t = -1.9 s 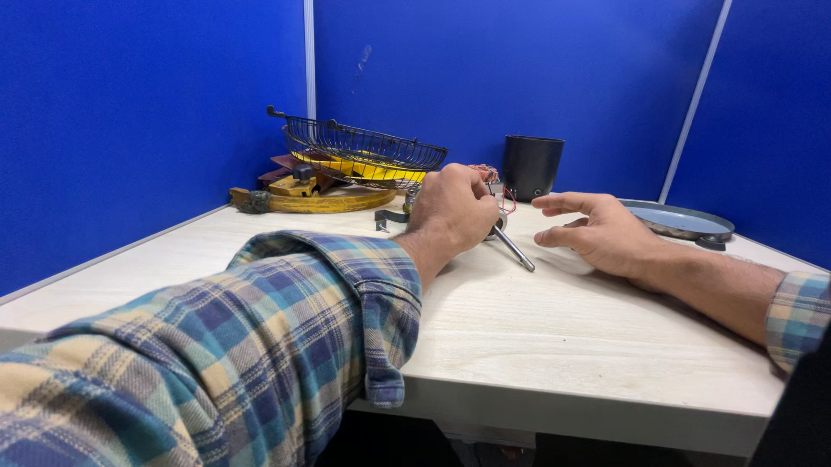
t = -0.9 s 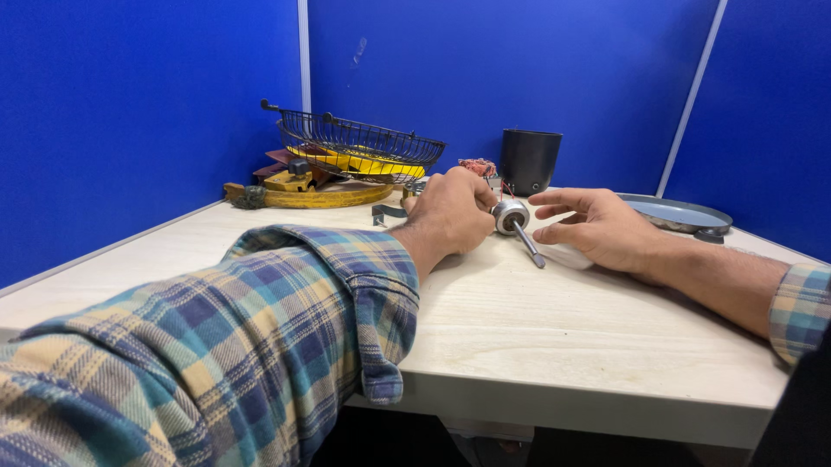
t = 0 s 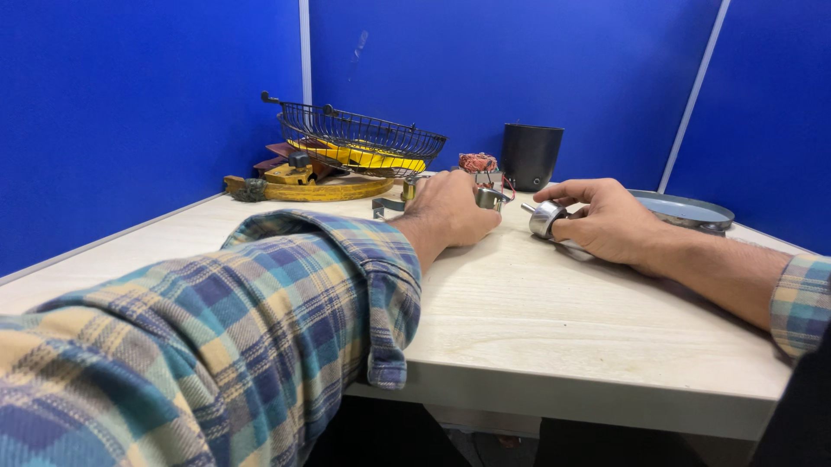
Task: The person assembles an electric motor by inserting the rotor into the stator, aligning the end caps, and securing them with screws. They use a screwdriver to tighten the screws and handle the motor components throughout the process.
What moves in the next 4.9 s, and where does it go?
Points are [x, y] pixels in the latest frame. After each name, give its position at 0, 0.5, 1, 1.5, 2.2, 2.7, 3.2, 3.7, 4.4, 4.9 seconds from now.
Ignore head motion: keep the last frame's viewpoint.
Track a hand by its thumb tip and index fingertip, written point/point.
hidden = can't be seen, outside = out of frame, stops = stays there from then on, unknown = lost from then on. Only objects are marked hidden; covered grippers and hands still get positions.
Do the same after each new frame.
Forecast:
metal motor end cap: [488, 198] [490, 202] [540, 164] [531, 167] [522, 158] [481, 168] [479, 177] [495, 180] [489, 190] [502, 194]
red and black screwdriver: hidden hidden hidden hidden hidden hidden [680, 258] [603, 232] [592, 233] [576, 231]
left hand: [492, 221]/[470, 208] [496, 225]/[469, 202] [533, 207]/[530, 144] [534, 174]/[521, 178] [524, 164]/[509, 167] [476, 150]/[483, 160] [466, 138]/[472, 158] [492, 143]/[488, 169] [501, 147]/[507, 172] [515, 141]/[517, 175]
right hand: [542, 228]/[533, 205] [543, 231]/[533, 207] [562, 165]/[550, 165] [548, 172]/[541, 163] [551, 166]/[542, 155] [531, 238]/[535, 210] [616, 234]/[603, 219] [540, 203]/[518, 191] [521, 203]/[509, 212] [508, 193]/[501, 208]

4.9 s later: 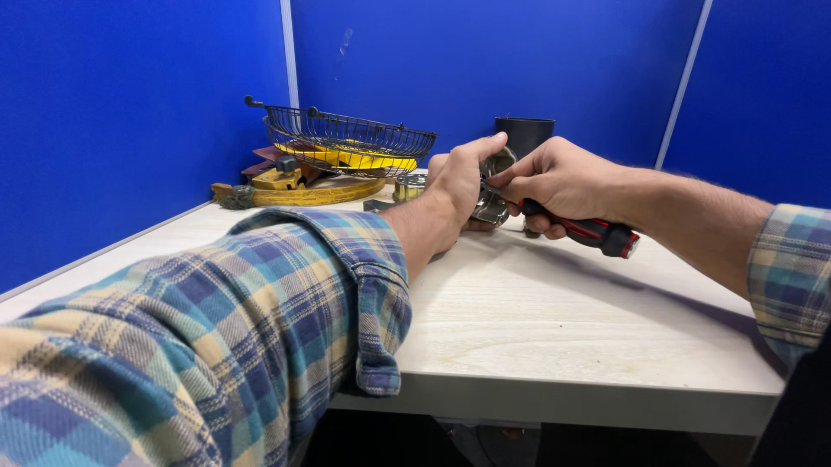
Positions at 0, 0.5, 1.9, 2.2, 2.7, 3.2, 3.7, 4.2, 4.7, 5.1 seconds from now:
steel rotor with shaft: [532, 230] [532, 230] [532, 230] [532, 230] [532, 230] [532, 230] [532, 230] [532, 230] [531, 209] [496, 173]
metal motor end cap: [491, 189] [493, 191] [463, 175] [463, 174] [460, 170] [469, 175] [486, 194] [466, 174] [464, 171] [474, 176]
red and black screwdriver: [565, 223] [574, 213] [640, 192] [617, 226] [583, 195] [580, 197] [569, 190] [605, 211] [582, 222] [582, 222]
left hand: [500, 136]/[505, 169] [507, 135]/[510, 170] [458, 129]/[488, 158] [444, 129]/[488, 157] [446, 121]/[474, 154] [461, 125]/[478, 155] [504, 147]/[495, 174] [459, 123]/[486, 160] [441, 115]/[479, 154] [454, 116]/[487, 153]
right hand: [496, 188]/[490, 203] [509, 189]/[495, 194] [577, 178]/[561, 176] [564, 215]/[547, 208] [531, 184]/[517, 175] [518, 190]/[501, 184] [528, 192]/[508, 189] [564, 208]/[547, 203] [523, 236]/[532, 194] [496, 196]/[499, 168]

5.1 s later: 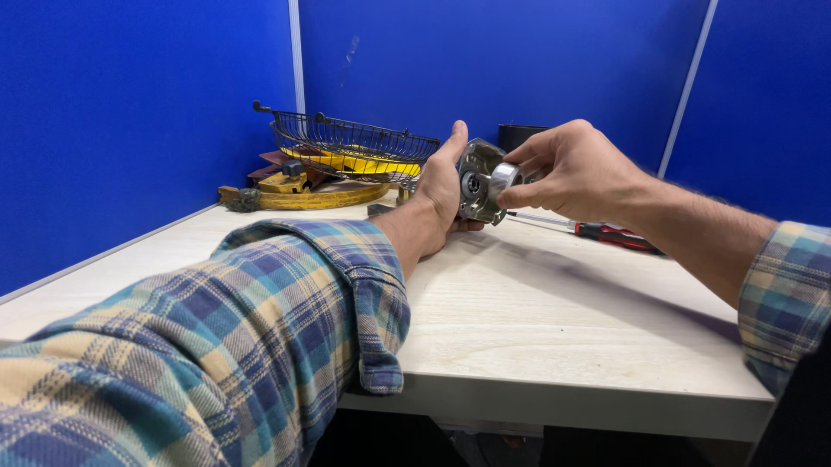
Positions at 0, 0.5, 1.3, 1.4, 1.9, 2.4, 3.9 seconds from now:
steel rotor with shaft: [506, 184] [498, 187] [505, 199] [504, 196] [490, 187] [489, 185] [570, 190]
metal motor end cap: [479, 182] [491, 190] [496, 195] [495, 194] [487, 183] [482, 181] [534, 175]
left hand: [459, 123]/[492, 159] [479, 131]/[506, 169] [482, 149]/[495, 177] [479, 145]/[491, 181] [461, 144]/[480, 176] [458, 141]/[475, 175] [514, 194]/[502, 163]
right hand: [501, 203]/[505, 174] [502, 204]/[507, 177] [498, 191]/[504, 183] [497, 185]/[502, 179] [497, 192]/[505, 192] [505, 181]/[519, 212] [567, 170]/[556, 179]

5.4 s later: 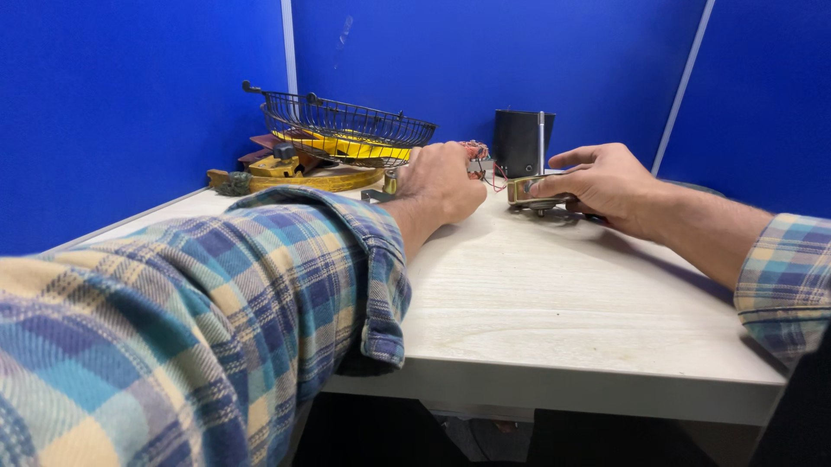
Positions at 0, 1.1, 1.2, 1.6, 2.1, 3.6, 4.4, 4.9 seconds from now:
steel rotor with shaft: [540, 169] [476, 154] [473, 152] [461, 152] [456, 147] [455, 156] [493, 184] [484, 179]
metal motor end cap: [536, 195] [488, 195] [487, 194] [480, 190] [468, 195] [473, 192] [487, 200] [474, 190]
copper-wound stator with wires: [476, 162] [476, 162] [476, 153] [486, 159] [513, 167] [532, 172] [571, 125] [561, 122]
left hand: [469, 187]/[462, 178] [504, 175]/[479, 185] [501, 175]/[477, 191] [489, 173]/[466, 190] [458, 169]/[458, 176] [477, 177]/[453, 181] [507, 222]/[481, 169] [490, 222]/[458, 135]
right hand: [536, 196]/[551, 169] [500, 199]/[500, 209] [502, 195]/[504, 199] [534, 186]/[540, 207] [524, 192]/[546, 144] [527, 188]/[548, 146] [607, 113]/[563, 123] [589, 108]/[556, 115]

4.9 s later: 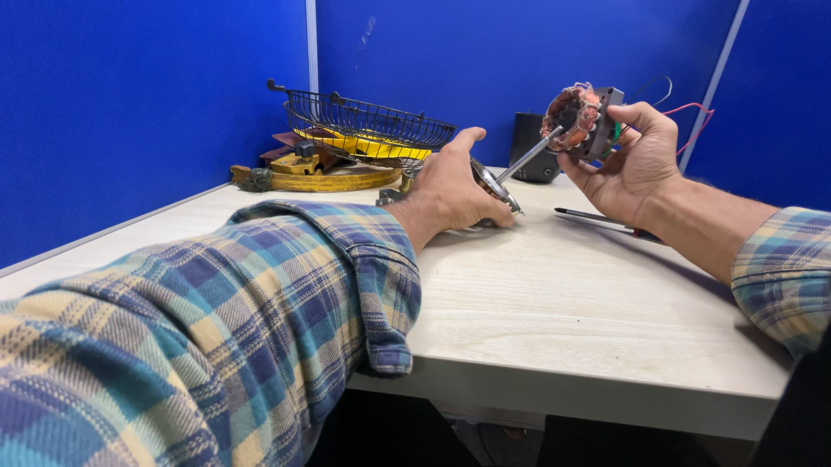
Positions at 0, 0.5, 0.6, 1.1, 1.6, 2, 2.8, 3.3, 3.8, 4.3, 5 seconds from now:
steel rotor with shaft: [501, 180] [505, 173] [505, 172] [559, 132] [556, 136] [557, 139] [490, 137] [514, 159] hidden hidden hidden
metal motor end cap: [491, 191] [488, 174] [489, 172] [500, 179] [502, 188] [505, 189] [479, 162] [496, 177] [513, 175] [520, 181] [522, 186]
copper-wound stator with wires: [583, 123] [539, 149] [539, 150] [525, 160] [524, 168] [526, 169] [599, 130] [607, 121] [544, 153] [548, 155] [551, 164]
left hand: [506, 224]/[476, 135] [512, 212]/[472, 114] [513, 209]/[469, 111] [528, 199]/[474, 109] [526, 199]/[482, 134] [513, 203]/[485, 139] [483, 157]/[438, 133] [496, 153]/[490, 155] [518, 168]/[490, 142] [528, 171]/[523, 160] [528, 167]/[527, 163]
right hand: [612, 108]/[577, 115] [554, 144]/[575, 125] [552, 149]/[571, 119] [536, 159]/[555, 105] [534, 174]/[536, 123] [538, 178]/[533, 133] [618, 126]/[642, 94] [627, 82]/[596, 92] [552, 125]/[558, 108] [553, 124]/[560, 104] [550, 131]/[546, 118]

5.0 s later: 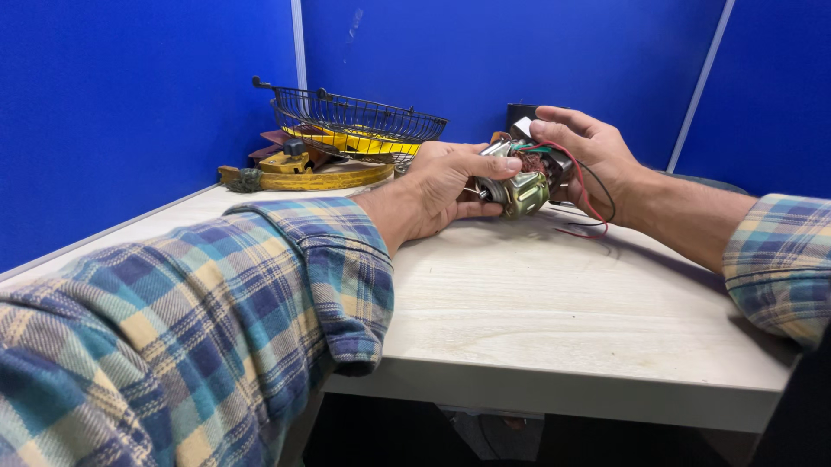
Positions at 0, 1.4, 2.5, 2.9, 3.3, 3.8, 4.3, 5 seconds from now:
steel rotor with shaft: hidden [577, 87] [480, 141] [489, 142] [504, 150] [505, 154] hidden hidden
metal motor end cap: [512, 182] [473, 146] [456, 155] [465, 155] [479, 163] [478, 159] [490, 173] [498, 187]
copper-wound stator with wires: [539, 158] [524, 113] [632, 83] [586, 121] [637, 69] [553, 147] [538, 159] [529, 169]
left hand: [517, 162]/[517, 158] [452, 93]/[485, 136] [434, 109]/[460, 151] [443, 110]/[466, 154] [456, 115]/[481, 163] [466, 112]/[487, 159] [479, 116]/[496, 172] [485, 122]/[491, 161]
right hand: [539, 125]/[535, 112] [509, 123]/[554, 37] [648, 72]/[589, 82] [635, 93]/[585, 131] [678, 62]/[616, 104] [548, 182]/[529, 134] [518, 216]/[517, 124] [530, 206]/[514, 159]

